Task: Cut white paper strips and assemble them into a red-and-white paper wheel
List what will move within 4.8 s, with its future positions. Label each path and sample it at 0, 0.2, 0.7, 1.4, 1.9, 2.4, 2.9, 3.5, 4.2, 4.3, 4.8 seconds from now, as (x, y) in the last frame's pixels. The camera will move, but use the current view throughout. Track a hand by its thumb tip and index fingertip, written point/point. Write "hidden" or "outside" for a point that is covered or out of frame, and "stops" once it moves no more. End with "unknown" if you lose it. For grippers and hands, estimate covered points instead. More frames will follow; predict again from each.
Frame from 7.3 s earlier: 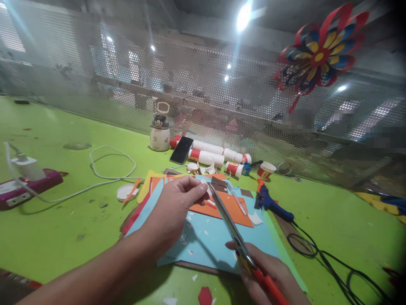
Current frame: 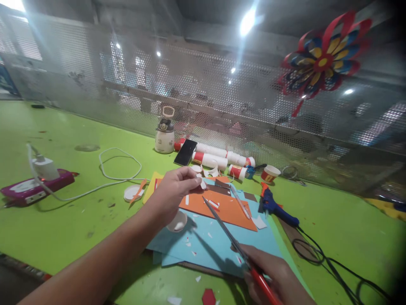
red and yellow handled scissors: (244, 257) (249, 242) (254, 228) (255, 229) (253, 228) (253, 225) (254, 227) (251, 235) (259, 226) (257, 221) (247, 229)
small fringed white paper piece: (202, 184) (202, 182) (192, 189) hidden hidden hidden hidden hidden hidden hidden hidden
small white paper piece: hidden (206, 202) (206, 202) (206, 202) (206, 202) (218, 206) (217, 202) (216, 192) (222, 209) (223, 212) (228, 226)
left hand: (204, 181)/(199, 184) (205, 178)/(200, 183) (197, 190)/(198, 179) (190, 189)/(187, 189) (192, 183)/(189, 183) (222, 214)/(222, 205) (221, 207)/(217, 210) (221, 199)/(219, 199) (222, 211)/(230, 214) (221, 212)/(226, 216) (227, 236)/(236, 231)
right hand: (247, 280)/(230, 260) (248, 250)/(237, 233) (248, 230)/(250, 221) (247, 230)/(248, 221) (248, 230)/(249, 221) (247, 228)/(248, 219) (250, 231)/(246, 220) (252, 252)/(240, 237) (250, 243)/(244, 245) (248, 233)/(241, 213) (233, 243)/(230, 219)

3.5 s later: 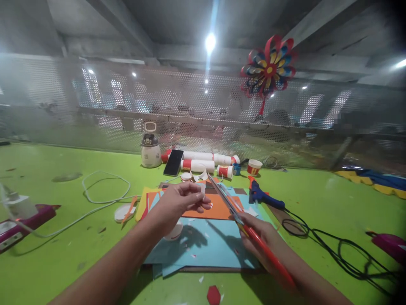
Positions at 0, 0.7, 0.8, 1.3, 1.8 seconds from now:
red and yellow handled scissors: (242, 224) (239, 208) (239, 206) (233, 216) (239, 210)
small white paper piece: (202, 191) (210, 205) (211, 207) (218, 218) (215, 207)
left hand: (207, 195)/(205, 196) (210, 206)/(217, 207) (210, 207)/(215, 210) (217, 227)/(224, 220) (218, 207)/(217, 214)
right hand: (244, 239)/(232, 228) (234, 224)/(230, 228) (233, 218)/(226, 203) (224, 231)/(218, 212) (227, 219)/(225, 202)

